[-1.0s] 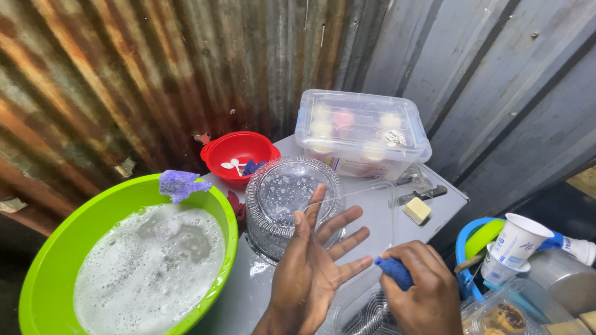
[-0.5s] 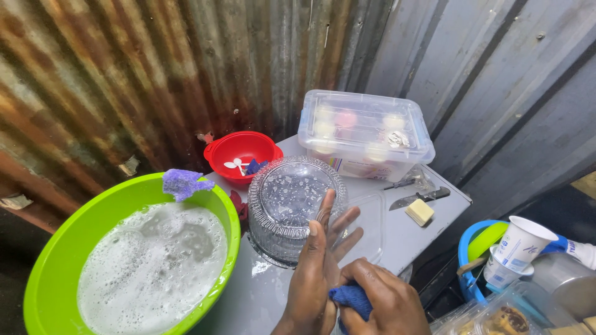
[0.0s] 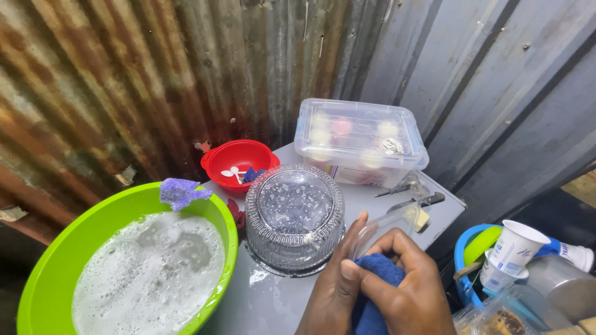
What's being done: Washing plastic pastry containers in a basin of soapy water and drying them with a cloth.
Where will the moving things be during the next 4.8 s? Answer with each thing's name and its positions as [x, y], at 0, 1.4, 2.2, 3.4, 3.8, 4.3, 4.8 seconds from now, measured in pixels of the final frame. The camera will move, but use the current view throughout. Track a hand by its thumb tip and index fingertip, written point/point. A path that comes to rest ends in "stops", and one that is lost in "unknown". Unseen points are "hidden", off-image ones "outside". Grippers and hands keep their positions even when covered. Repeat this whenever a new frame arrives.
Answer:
clear hinged plastic pastry container: [382, 256] [376, 285] [359, 278] [356, 274] [369, 258] [389, 267] [380, 279]
blue drying cloth: [374, 284] [423, 272] [415, 292] [385, 257] [385, 252] [443, 255] [481, 232]
left hand: [350, 262]/[365, 216] [339, 299]/[383, 258] [331, 271]/[335, 217] [339, 255]/[328, 212] [366, 274]/[368, 222] [311, 238]/[317, 237] [341, 266]/[342, 231]
right hand: [353, 267]/[373, 267] [418, 226]/[414, 221] [393, 252]/[396, 250] [376, 263]/[380, 242] [364, 272]/[372, 231] [451, 239]/[431, 250] [473, 234]/[485, 198]

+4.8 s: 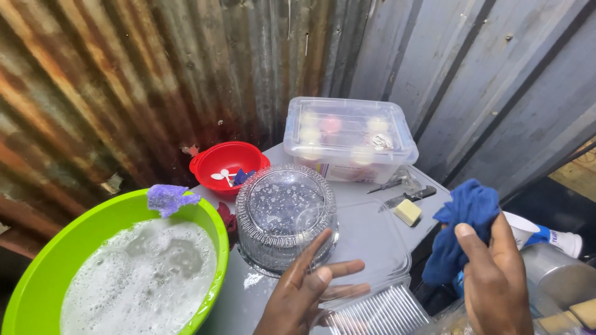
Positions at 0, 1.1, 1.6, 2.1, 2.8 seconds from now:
clear hinged plastic pastry container: [368, 277] [354, 278] [292, 251] [249, 231] [366, 231]
blue drying cloth: [461, 228] [386, 263] [400, 278] [385, 239] [379, 223]
left hand: [328, 267]/[329, 230] [324, 306]/[324, 232] [260, 266]/[242, 210] [212, 250]/[205, 213] [367, 275]/[354, 223]
right hand: [458, 227]/[469, 190] [381, 255]/[390, 261] [404, 252]/[408, 258] [393, 221]/[401, 215] [429, 256]/[389, 246]

